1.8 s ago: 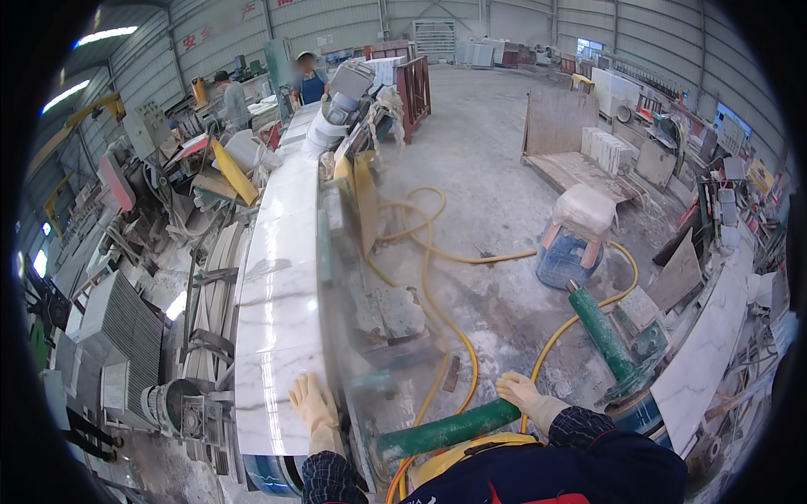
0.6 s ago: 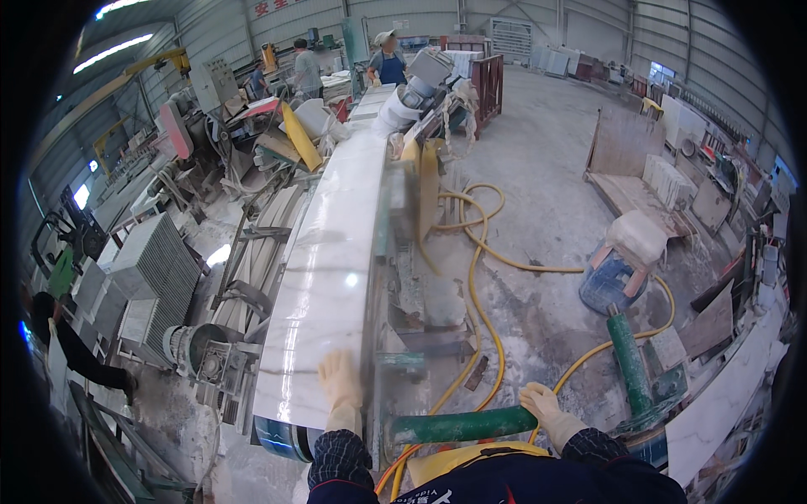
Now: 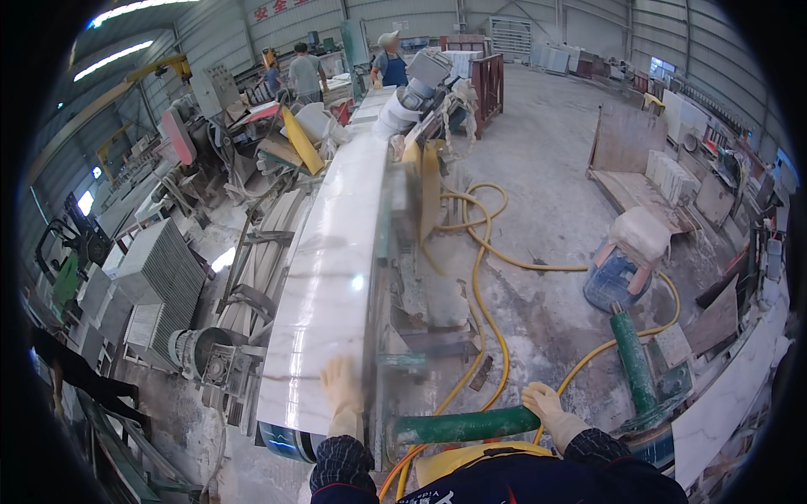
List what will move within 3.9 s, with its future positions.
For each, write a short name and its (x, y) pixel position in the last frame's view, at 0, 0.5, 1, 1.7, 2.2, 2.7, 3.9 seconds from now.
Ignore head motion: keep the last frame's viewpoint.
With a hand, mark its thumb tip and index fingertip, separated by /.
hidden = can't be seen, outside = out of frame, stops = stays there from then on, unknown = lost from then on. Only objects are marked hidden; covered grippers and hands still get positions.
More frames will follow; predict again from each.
white veined marble tile: (311, 381) (311, 381) (311, 381) (311, 381) (311, 381) (311, 381) (244, 410)
left hand: (356, 379)/(347, 358) (355, 381)/(347, 363) (353, 385)/(346, 366) (353, 390)/(345, 371) (353, 395)/(344, 375) (349, 401)/(343, 380) (334, 428)/(325, 412)
right hand: (532, 391)/(530, 385) (531, 391)/(530, 385) (531, 390)/(530, 384) (532, 390)/(530, 384) (533, 390)/(530, 384) (531, 390)/(528, 385) (361, 384)/(359, 382)

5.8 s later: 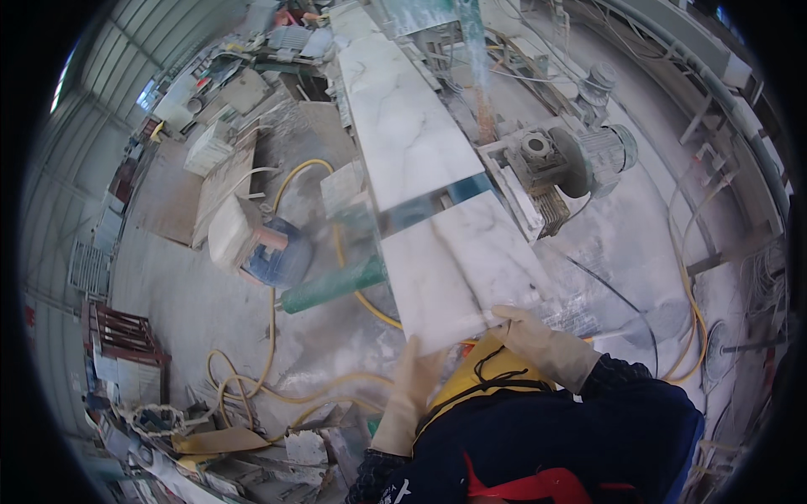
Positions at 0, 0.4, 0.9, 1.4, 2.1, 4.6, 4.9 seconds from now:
white veined marble tile: (463, 270) (454, 245) (455, 228) (448, 226) (436, 222) (369, 297) (369, 297)
left hand: (427, 344)/(426, 331) (426, 317)/(422, 313) (413, 302)/(417, 299) (410, 299)/(413, 296) (355, 405)/(354, 397) outside outside
right hand: (486, 323)/(478, 323) (485, 304)/(482, 297) (481, 291)/(476, 287) (475, 280)/(467, 280) (484, 264)/(469, 269) (427, 308)/(428, 312) (352, 367)/(354, 367)

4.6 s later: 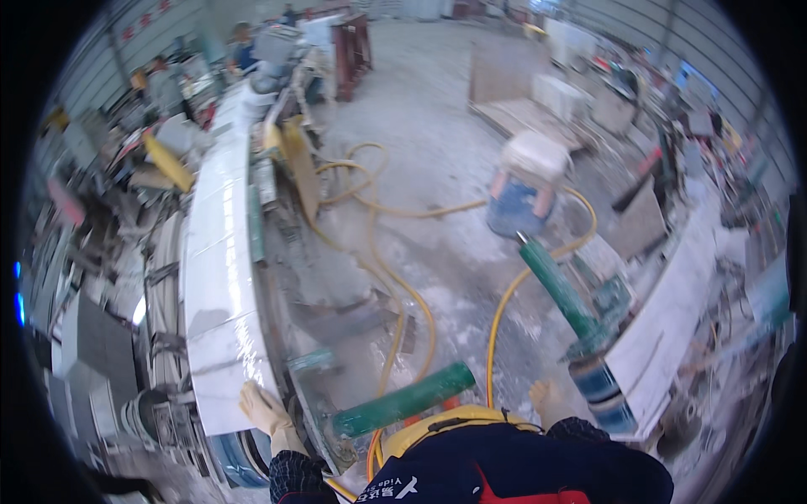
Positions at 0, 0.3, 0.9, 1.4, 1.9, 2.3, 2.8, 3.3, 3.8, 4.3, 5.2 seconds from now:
left hand: (262, 391)/(252, 382) (267, 394)/(252, 385) (272, 398)/(258, 389) (272, 401)/(259, 392) (271, 405)/(258, 397) (268, 406)/(255, 399) (266, 410)/(259, 406) (271, 419)/(259, 409) (282, 402)/(266, 390) (285, 391)/(264, 379) (288, 398)/(265, 386)
right hand: (551, 375)/(542, 375) (491, 326)/(484, 325) (448, 345)/(445, 343) (450, 346)/(446, 343) (441, 350)/(438, 345) (434, 350)/(431, 347) (433, 351)/(430, 347) (436, 353)/(432, 347) (446, 349)/(440, 345) (452, 346)/(448, 342) (450, 345)/(447, 341)

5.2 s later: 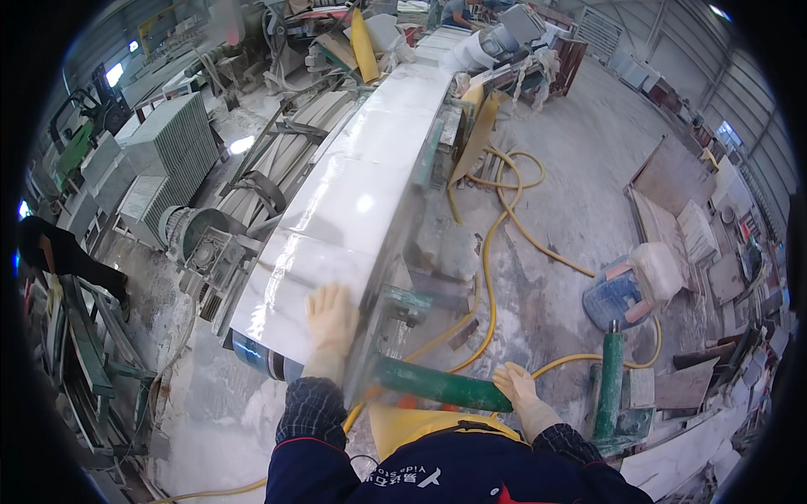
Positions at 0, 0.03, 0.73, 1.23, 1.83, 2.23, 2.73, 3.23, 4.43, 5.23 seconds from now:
white veined marble tile: (293, 310) (293, 310) (293, 310) (293, 310) (293, 310) (293, 310) (293, 310) (293, 310) (274, 329) (317, 316)
right hand: (509, 368)/(506, 363) (508, 368)/(506, 363) (510, 364)/(506, 361) (509, 365)/(509, 360) (508, 367)/(507, 361) (507, 367)/(506, 360) (508, 367)/(507, 360) (507, 367)/(507, 360) (341, 313)/(338, 309) (358, 368)/(351, 350)

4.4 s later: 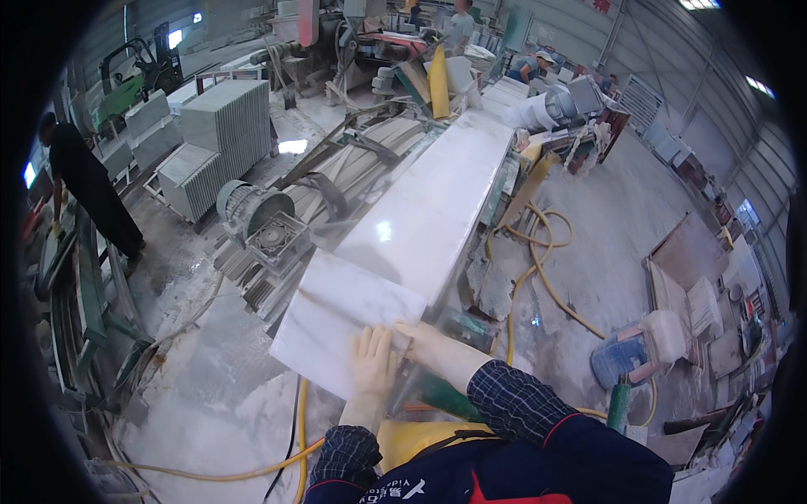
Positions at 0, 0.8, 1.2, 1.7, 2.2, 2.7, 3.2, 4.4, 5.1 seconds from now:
white veined marble tile: (349, 324) (404, 317) (588, 388) outside outside outside outside outside outside
left hand: (392, 354)/(386, 331) (326, 355)/(341, 343) (505, 342)/(503, 347) (584, 490)/(581, 488) outside (591, 495)/(588, 492) (586, 489)/(583, 486) (384, 271)/(377, 252) (396, 308)/(389, 290)
right hand: (397, 325)/(391, 322) (434, 372)/(423, 356) (548, 415)/(544, 404) outside outside outside outside (555, 453)/(550, 451) (537, 408)/(530, 407)

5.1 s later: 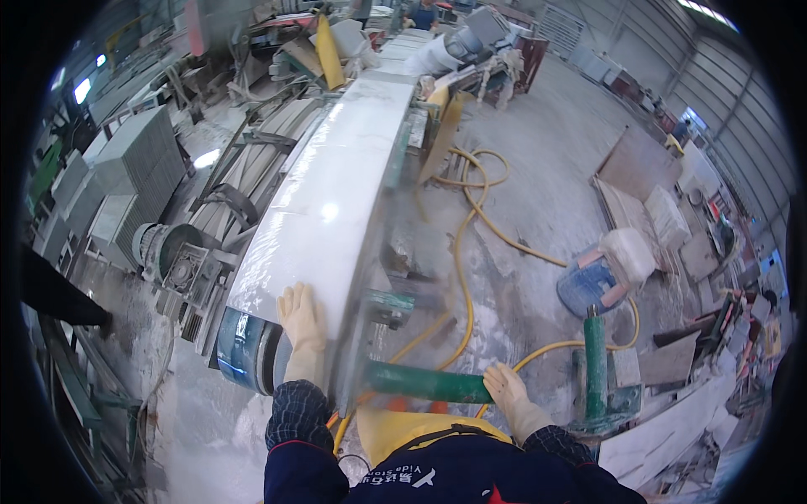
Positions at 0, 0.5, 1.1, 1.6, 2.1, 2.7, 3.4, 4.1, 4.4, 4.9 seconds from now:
left hand: (318, 305)/(306, 288) (316, 308)/(307, 291) (313, 314)/(304, 297) (311, 318)/(303, 301) (310, 322)/(302, 305) (298, 323)/(289, 310) (296, 330)/(288, 316) (296, 337)/(289, 323) (291, 339)/(283, 325) (291, 342)/(284, 329)
right hand: (503, 365)/(497, 364) (501, 359)/(494, 358) (502, 360)/(497, 358) (500, 361)/(497, 357) (496, 351)/(493, 349) (479, 358)/(477, 353) stops

